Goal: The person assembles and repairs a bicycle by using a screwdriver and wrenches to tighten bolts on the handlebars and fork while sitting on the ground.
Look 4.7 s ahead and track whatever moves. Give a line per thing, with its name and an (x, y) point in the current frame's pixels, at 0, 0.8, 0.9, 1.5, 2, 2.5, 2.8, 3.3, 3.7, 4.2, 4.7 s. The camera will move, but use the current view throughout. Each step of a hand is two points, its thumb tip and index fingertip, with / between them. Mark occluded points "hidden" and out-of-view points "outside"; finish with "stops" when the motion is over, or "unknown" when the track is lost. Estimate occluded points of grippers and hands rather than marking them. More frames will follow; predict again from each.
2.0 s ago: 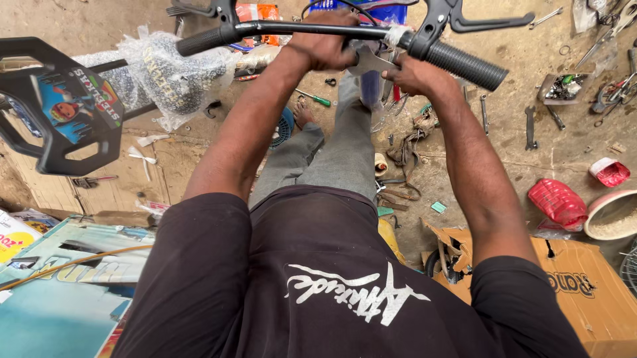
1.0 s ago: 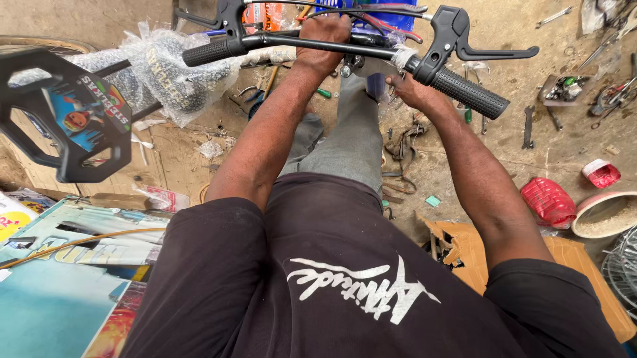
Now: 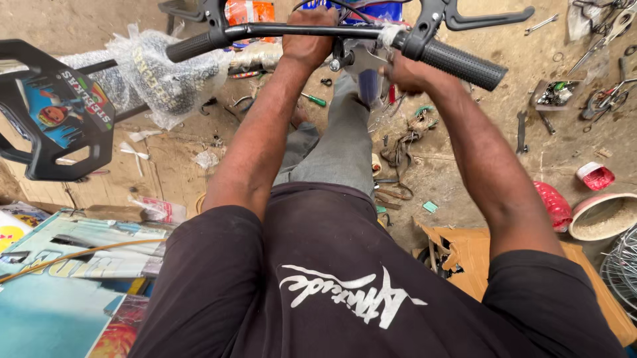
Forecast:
child's bicycle with blue basket: (257, 56) (253, 58) (250, 57) (248, 83) (241, 100) (252, 114) (229, 125) (220, 134) (215, 135) (207, 135) (206, 140)
large double open-ended wrench: (398, 72) (392, 80) (393, 80) (432, 136) (493, 70) (344, 245) (410, 213) (360, 146) (352, 102) (353, 99) (364, 195)
green-handled screwdriver: hidden hidden hidden hidden hidden (265, 291) (265, 291) (265, 291) (262, 294) (260, 297) (257, 301)
left hand: (331, 26)/(328, 25) (324, 21)/(326, 16) (320, 22)/(323, 13) (235, 158)/(226, 147) (264, 154)/(264, 148) (324, 207)/(329, 208) (306, 222)/(302, 217) (296, 228)/(291, 213) (299, 226)/(289, 209) stops
right hand: (383, 69)/(394, 68) (378, 84)/(389, 78) (380, 86)/(391, 82) (434, 125)/(432, 126) (482, 74)/(484, 87) (334, 237)/(338, 223) (390, 212)/(390, 201) (348, 153)/(350, 141) (345, 106)/(351, 102) (334, 101)/(332, 100) (347, 194)/(346, 188)

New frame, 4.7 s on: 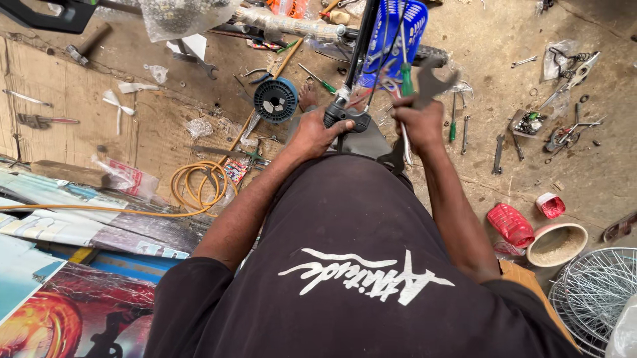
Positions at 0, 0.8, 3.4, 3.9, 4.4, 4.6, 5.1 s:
large double open-ended wrench: (414, 114) (466, 151) outside (316, 57) (303, 118) (310, 111) (286, 113)
green-handled screwdriver: (405, 68) (499, 123) hidden hidden hidden hidden hidden
small silver spanner: hidden (376, 51) (376, 51) hidden hidden hidden (370, 29)
left hand: (352, 125)/(340, 116) (333, 137)/(332, 122) (310, 131)/(305, 115) (350, 89)/(332, 63) (317, 112)/(297, 117) (329, 106)/(306, 109) (302, 111)/(281, 104)
right hand: (397, 112)/(396, 107) (458, 136)/(461, 132) outside (334, 36)/(328, 31) (352, 40)/(352, 35) (350, 35)/(351, 34) (377, 31)/(381, 26)

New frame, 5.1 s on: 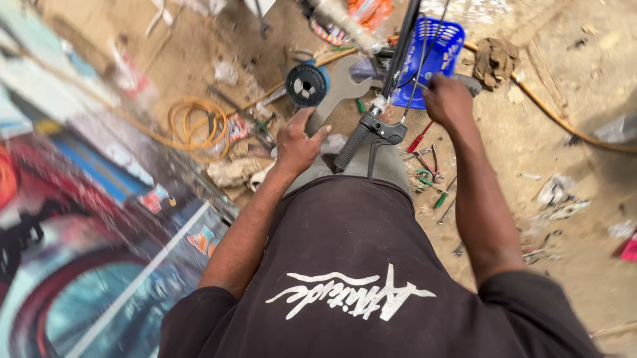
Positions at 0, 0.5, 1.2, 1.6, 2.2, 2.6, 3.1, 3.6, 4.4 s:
child's bicycle with blue basket: (340, 18) (340, 18) (363, 57) (376, 74) (374, 79) (371, 79) (373, 76) (370, 78) (368, 94)
large double open-ended wrench: (314, 121) (296, 132) (351, 96) (345, 88) (349, 92) (352, 100) (370, 106) (348, 93) (328, 146)
left hand: (328, 128)/(313, 111) (303, 139)/(299, 130) (378, 160)/(378, 148) (368, 161)/(362, 152) (365, 158)/(361, 147) (358, 164)/(355, 150) (361, 161)/(361, 143) (378, 158)/(375, 134) (345, 140)/(356, 123)
right hand: (427, 93)/(432, 90) (372, 143)/(372, 145) (358, 80)/(352, 83) (357, 70)/(353, 70) (361, 74)/(355, 74) (344, 94)/(350, 88) (374, 100)/(367, 109) (354, 85)/(346, 87) (323, 150)/(326, 146)

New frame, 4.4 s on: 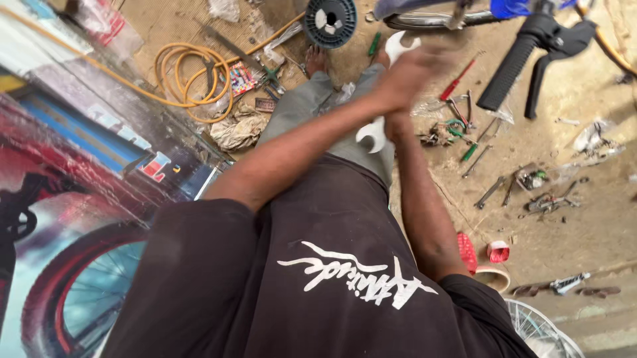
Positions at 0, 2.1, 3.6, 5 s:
child's bicycle with blue basket: (478, 10) outside outside outside
large double open-ended wrench: (388, 92) hidden (247, 25) outside
red-handled slip-joint pliers: (430, 107) (499, 122) outside outside
left hand: (433, 78)/(448, 56) (339, 59)/(327, 40) outside outside
right hand: (382, 97)/(383, 92) (471, 122)/(467, 120) (383, 63)/(369, 43) outside

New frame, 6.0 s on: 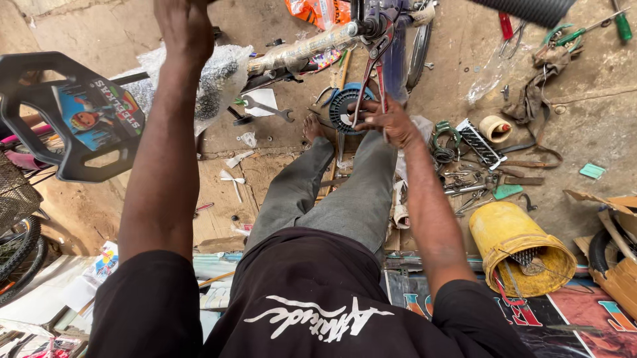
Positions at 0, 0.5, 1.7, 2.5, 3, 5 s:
child's bicycle with blue basket: (282, 62) (280, 60) (277, 56) (276, 68) (270, 76) (175, 81)
red-handled slip-joint pliers: (374, 72) (366, 66) (375, 66) (385, 118) outside (540, 65)
right hand: (365, 120)/(367, 76) (349, 95)/(344, 98) (362, 98)/(358, 97) (438, 146)/(438, 138) outside (481, 67)/(505, 75)

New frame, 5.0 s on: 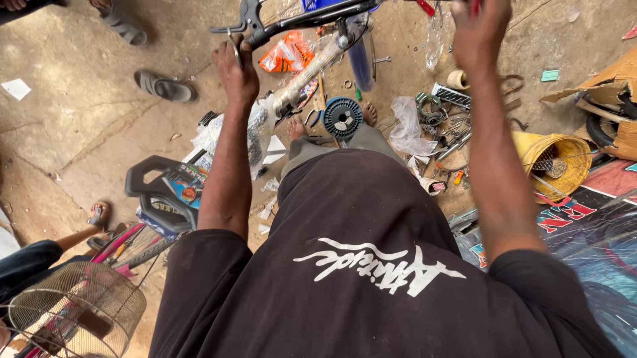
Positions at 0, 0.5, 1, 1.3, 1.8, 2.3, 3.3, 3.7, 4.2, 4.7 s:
child's bicycle with blue basket: (289, 94) (302, 97) (342, 95) (342, 95) (304, 88) (301, 72) (289, 94) (292, 108) (299, 81) (292, 71)
large double open-ended wrench: (236, 50) (239, 62) (319, 121) (372, 105) (386, 82) (395, 44) (354, 96) (391, 105) (402, 62) (394, 37)
red-handled slip-joint pliers: (474, 8) (406, 147) (420, 74) (429, 26) (429, 26) (429, 26) (429, 26) (429, 26) (429, 26) hidden
left hand: (244, 44)/(243, 37) (245, 55)/(236, 45) (311, 97)/(314, 93) (364, 78)/(369, 73) (269, 38)/(256, 31) (272, 57)/(243, 67) (278, 76)/(257, 79) (275, 74)/(260, 81) (306, 99)/(305, 91) (328, 56)/(330, 35)
right hand: (458, 4)/(474, 1) (405, 130)/(402, 130) (442, 75)/(439, 77) (378, 110)/(372, 108) (382, 78)/(381, 76) (381, 48)/(383, 48) (353, 76)/(350, 83) (385, 95)/(380, 92) (386, 60)/(390, 57) (383, 43)/(382, 37)

